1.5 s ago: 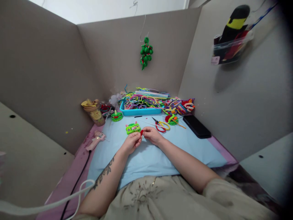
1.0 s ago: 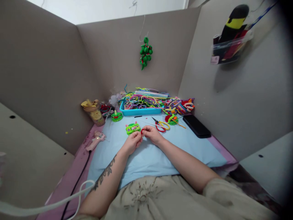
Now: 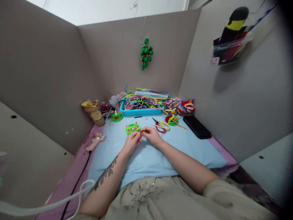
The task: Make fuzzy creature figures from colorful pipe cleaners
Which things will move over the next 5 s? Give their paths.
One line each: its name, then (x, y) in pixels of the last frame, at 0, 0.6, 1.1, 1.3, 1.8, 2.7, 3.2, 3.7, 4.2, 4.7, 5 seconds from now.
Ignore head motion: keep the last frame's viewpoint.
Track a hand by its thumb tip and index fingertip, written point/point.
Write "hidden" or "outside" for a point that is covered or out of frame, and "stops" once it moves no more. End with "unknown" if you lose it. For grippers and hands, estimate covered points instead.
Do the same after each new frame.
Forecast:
left hand: (141, 132)/(140, 138) (141, 132)/(142, 138) (141, 132)/(140, 137) (141, 132)/(140, 137) (140, 132)/(141, 137) (138, 134)/(140, 133) (138, 134)/(140, 133) (137, 132)/(138, 134) (138, 131)/(138, 134) (137, 132)/(138, 134) (140, 131)/(139, 129)

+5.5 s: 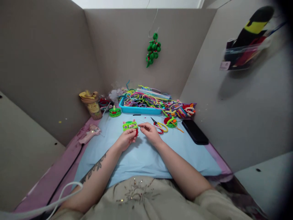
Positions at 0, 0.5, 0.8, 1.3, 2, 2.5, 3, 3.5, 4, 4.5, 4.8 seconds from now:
red pipe cleaner: (137, 132) (140, 133) (139, 132) (139, 133) (140, 137) (140, 137) (139, 135) (139, 132) (141, 130) (138, 131) (138, 128)
left hand: (138, 131)/(137, 133) (141, 134)/(140, 135) (141, 135)/(141, 133) (140, 134)/(136, 128) (135, 130)/(134, 128) (134, 130)/(134, 129) (135, 130)/(134, 129) (137, 131)/(137, 132) stops
right hand: (140, 129)/(139, 127) (140, 129)/(140, 131) (138, 131)/(138, 132) (138, 135)/(138, 134) (141, 136)/(139, 138) (142, 136)/(139, 139) (142, 137)/(139, 139) (141, 130)/(140, 129) (142, 128)/(142, 127) (141, 129)/(140, 129) (142, 127)/(140, 125)

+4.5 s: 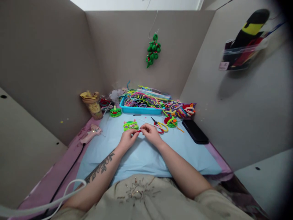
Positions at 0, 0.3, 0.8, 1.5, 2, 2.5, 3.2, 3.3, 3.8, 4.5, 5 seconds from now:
red pipe cleaner: (139, 131) (138, 128) (140, 131) (132, 124) (136, 125) (139, 128) (139, 129) (139, 129) (139, 131) (141, 135) (140, 134)
short orange pipe cleaner: (179, 129) (179, 129) (179, 129) (175, 121) (140, 129) (139, 132) (141, 133) (141, 133) (140, 134) (140, 138) (140, 138)
left hand: (138, 133)/(139, 133) (138, 131)/(138, 133) (141, 132)/(141, 135) (132, 125)/(133, 126) (135, 128)/(136, 131) (137, 132)/(138, 131) (138, 132)/(139, 132) (138, 132)/(139, 132) (138, 133)/(139, 135) (141, 137)/(140, 140) (141, 137)/(139, 139)
right hand: (142, 128)/(141, 129) (142, 127)/(141, 125) (140, 130)/(139, 130) (174, 123)/(173, 121) (143, 129)/(141, 129) (139, 132)/(142, 128) (140, 134)/(140, 132) (140, 134)/(140, 132) (140, 133)/(139, 134) (140, 139)/(142, 135) (140, 139)/(140, 134)

